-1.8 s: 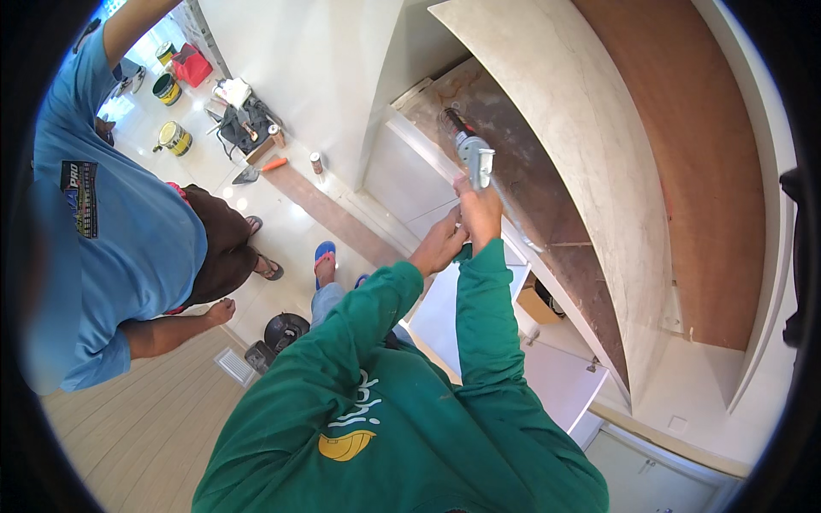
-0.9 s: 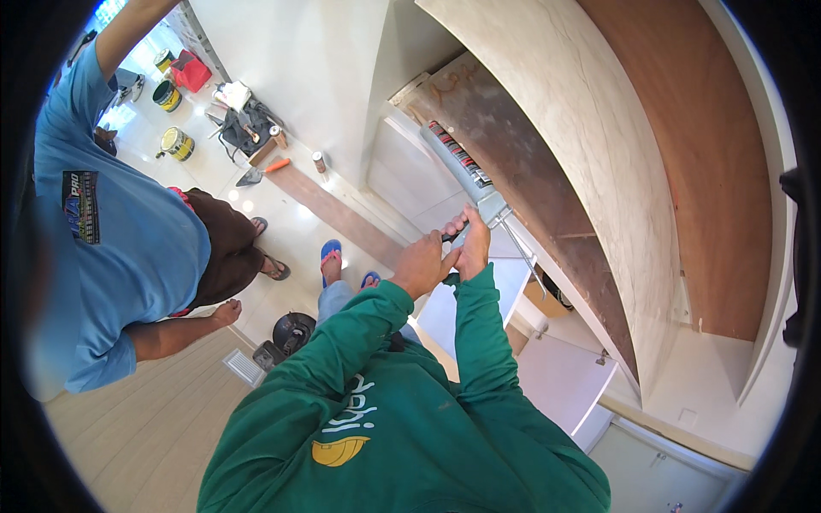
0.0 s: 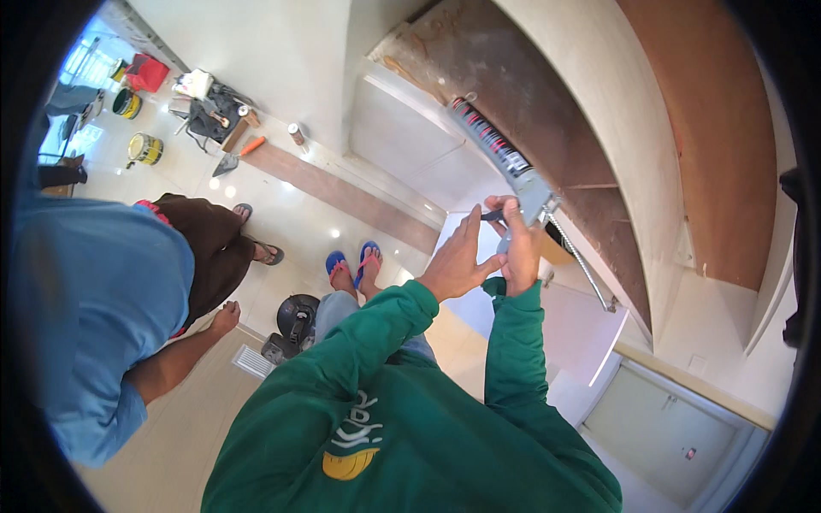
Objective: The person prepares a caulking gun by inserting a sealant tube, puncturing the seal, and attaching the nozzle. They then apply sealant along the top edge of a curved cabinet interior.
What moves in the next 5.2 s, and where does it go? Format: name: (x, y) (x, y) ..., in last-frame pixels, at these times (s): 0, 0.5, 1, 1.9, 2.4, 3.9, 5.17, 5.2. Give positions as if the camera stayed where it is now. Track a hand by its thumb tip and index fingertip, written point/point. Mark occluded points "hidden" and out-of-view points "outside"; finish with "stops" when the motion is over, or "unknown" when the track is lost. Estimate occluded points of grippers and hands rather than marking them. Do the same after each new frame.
grey caulking gun with sealant tube: (518, 174) (563, 112) (565, 89) (568, 85) (562, 101) (550, 144) (530, 206) (523, 204)
left hand: (502, 260)/(473, 205) (537, 151)/(520, 116) (537, 103)/(527, 88) (542, 118)/(528, 97) (527, 135)/(520, 124) (531, 216)/(518, 190) (520, 284)/(513, 267) (520, 285)/(514, 266)
right hand: (513, 199)/(500, 199) (567, 117)/(551, 110) (562, 86)/(554, 88) (564, 85)/(553, 82) (547, 104)/(547, 114) (534, 163)/(534, 161) (517, 237)/(515, 244) (513, 239)/(512, 243)

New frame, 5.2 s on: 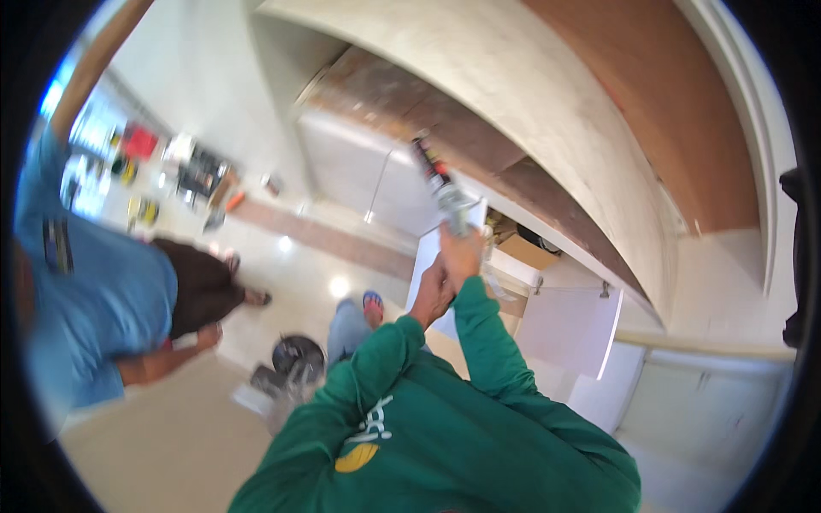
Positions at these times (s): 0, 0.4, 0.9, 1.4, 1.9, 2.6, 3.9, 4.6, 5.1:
grey caulking gun with sealant tube: (445, 191) (465, 205) (450, 224) (452, 218) (494, 158) (483, 106) (486, 134) (492, 169) (496, 186)
left hand: (461, 269)/(455, 254) (453, 281)/(439, 243) (413, 272)/(400, 225) (416, 264)/(404, 219) (449, 187)/(446, 142) (438, 99)/(451, 98) (434, 141)/(442, 132) (445, 208)/(443, 172) (451, 226)/(447, 213)
right hand: (442, 225)/(447, 232) (455, 232)/(451, 231) (439, 229)/(425, 221) (438, 224)/(427, 214) (476, 152)/(473, 145) (470, 90)/(466, 85) (475, 125)/(467, 121) (483, 172)/(474, 172) (479, 192)/(480, 202)

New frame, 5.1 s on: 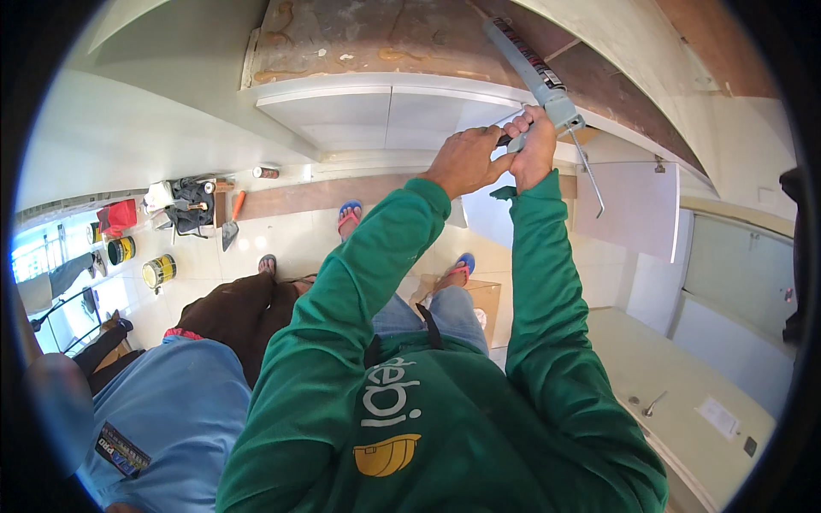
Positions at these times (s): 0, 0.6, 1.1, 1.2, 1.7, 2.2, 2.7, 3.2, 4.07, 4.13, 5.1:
grey caulking gun with sealant tube: (548, 92) (560, 129) (559, 166) (560, 160) (552, 148) (622, 161) (647, 122) (635, 108) (619, 82) stops
left hand: (511, 158)/(497, 140) (541, 222)/(509, 171) (531, 244)/(509, 220) (531, 240)/(512, 220) (584, 244)/(565, 202) (618, 238)/(592, 194) (636, 177)/(616, 140) (629, 157)/(608, 119) (631, 132)/(601, 104) (630, 132)/(599, 102) (615, 126)/(599, 110)
right hand: (527, 103)/(532, 117) (552, 156)/(537, 155) (551, 181)/(545, 197) (544, 180)/(544, 194) (558, 191)/(560, 182) (621, 187)/(610, 186) (645, 134)/(634, 128) (635, 111)/(626, 107) (623, 83)/(616, 82) (622, 82)/(614, 81) (602, 79)/(607, 89)

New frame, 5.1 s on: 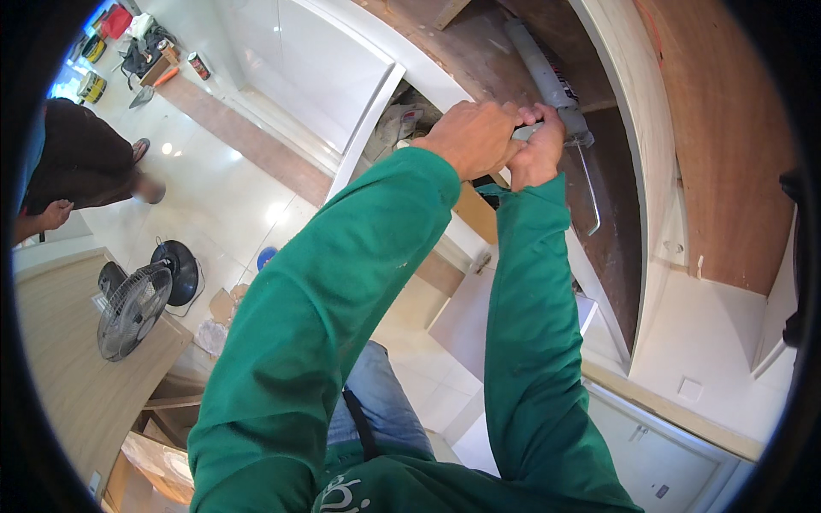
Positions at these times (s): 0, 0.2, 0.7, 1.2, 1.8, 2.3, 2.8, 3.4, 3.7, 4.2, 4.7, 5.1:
grey caulking gun with sealant tube: (559, 100) (561, 91) (555, 123) (548, 152) (545, 140) (531, 204) (528, 206) (521, 206) (554, 267) (564, 284) (575, 275) (575, 287)
left hand: (518, 145)/(506, 120) (502, 147)/(494, 129) (505, 226)/(485, 153) (492, 231)/(470, 192) (509, 258)/(503, 226) (470, 307)/(445, 235) (467, 299)/(444, 274) (500, 324)/(486, 260) (507, 350)/(506, 282) (523, 354)/(506, 316) (520, 345)/(507, 328) (538, 368)/(531, 323)
right hand: (538, 102)/(538, 115) (527, 99)/(521, 109) (535, 148)/(521, 148) (532, 163)/(520, 182) (510, 184)/(510, 195) (512, 226)/(493, 227) (504, 226)/(500, 248) (505, 256)/(496, 256) (533, 297)/(528, 289) (549, 296)/(539, 307) (549, 293)/(545, 307) (559, 320)/(547, 319)

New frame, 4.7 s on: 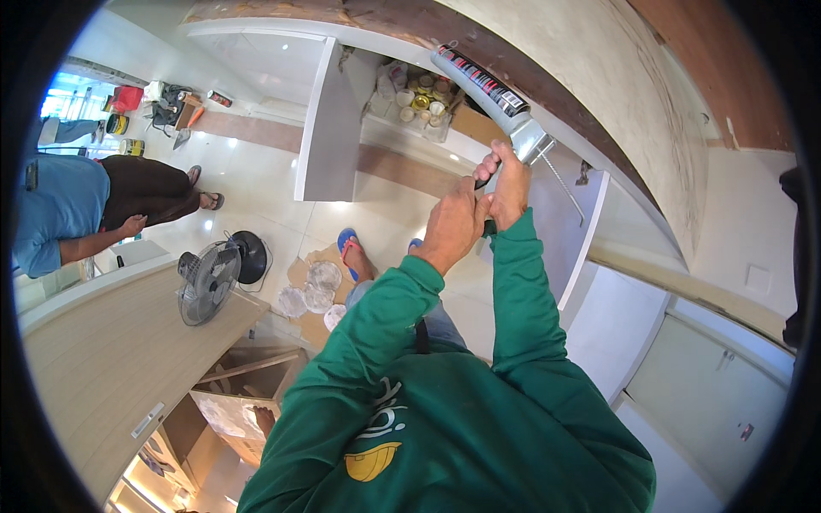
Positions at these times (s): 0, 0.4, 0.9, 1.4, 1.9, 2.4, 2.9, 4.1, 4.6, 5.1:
grey caulking gun with sealant tube: (514, 119) (511, 125) (542, 157) (555, 169) (551, 159) (578, 207) (575, 209) (615, 237) (615, 232) (626, 226)
left hand: (487, 198)/(472, 187) (508, 216)/(492, 176) (513, 236)/(494, 177) (517, 233)/(500, 213) (538, 243)/(536, 218) (535, 265)/(529, 205) (534, 254)/(520, 233) (566, 290)/(569, 242) (566, 279)/(558, 263) (585, 296)/(587, 248)
right hand: (495, 142)/(498, 157) (503, 157)/(499, 164) (531, 180)/(522, 183) (534, 186)/(529, 193) (544, 192)/(542, 197) (564, 218)/(554, 214) (557, 217)/(551, 226) (601, 242)/(593, 246) (594, 240)/(589, 248) (608, 243)/(598, 241)

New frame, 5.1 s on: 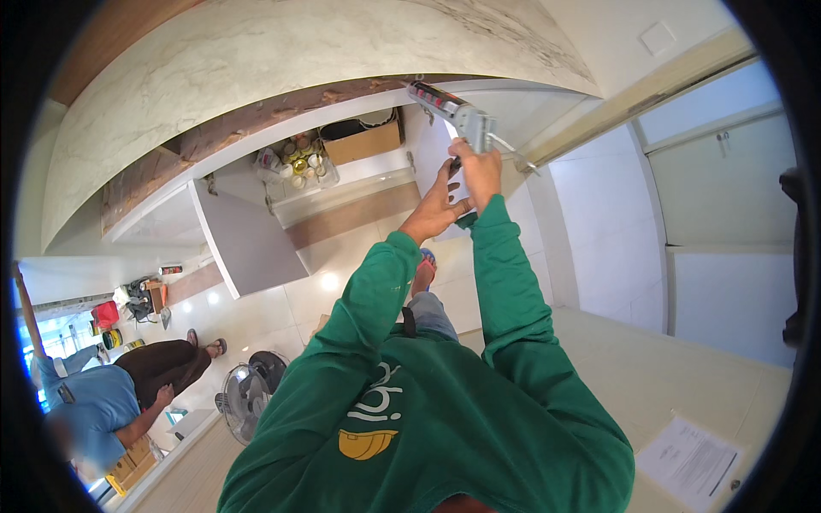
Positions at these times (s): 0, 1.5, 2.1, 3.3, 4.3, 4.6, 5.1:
grey caulking gun with sealant tube: (462, 117) (526, 121) (558, 139) (569, 134) (548, 123) (570, 132) (582, 134)
left hand: (477, 201)/(454, 163) (522, 195)/(494, 157) (543, 181)/(523, 176) (551, 182)/(538, 159) (535, 183)/(530, 173) (519, 192)/(507, 182) (511, 201)/(504, 190)
right hand: (456, 144)/(455, 150) (519, 143)/(511, 146) (544, 141)/(544, 150) (570, 144)/(565, 149) (543, 145)/(551, 143) (562, 142)/(559, 138) (580, 136)/(574, 139)

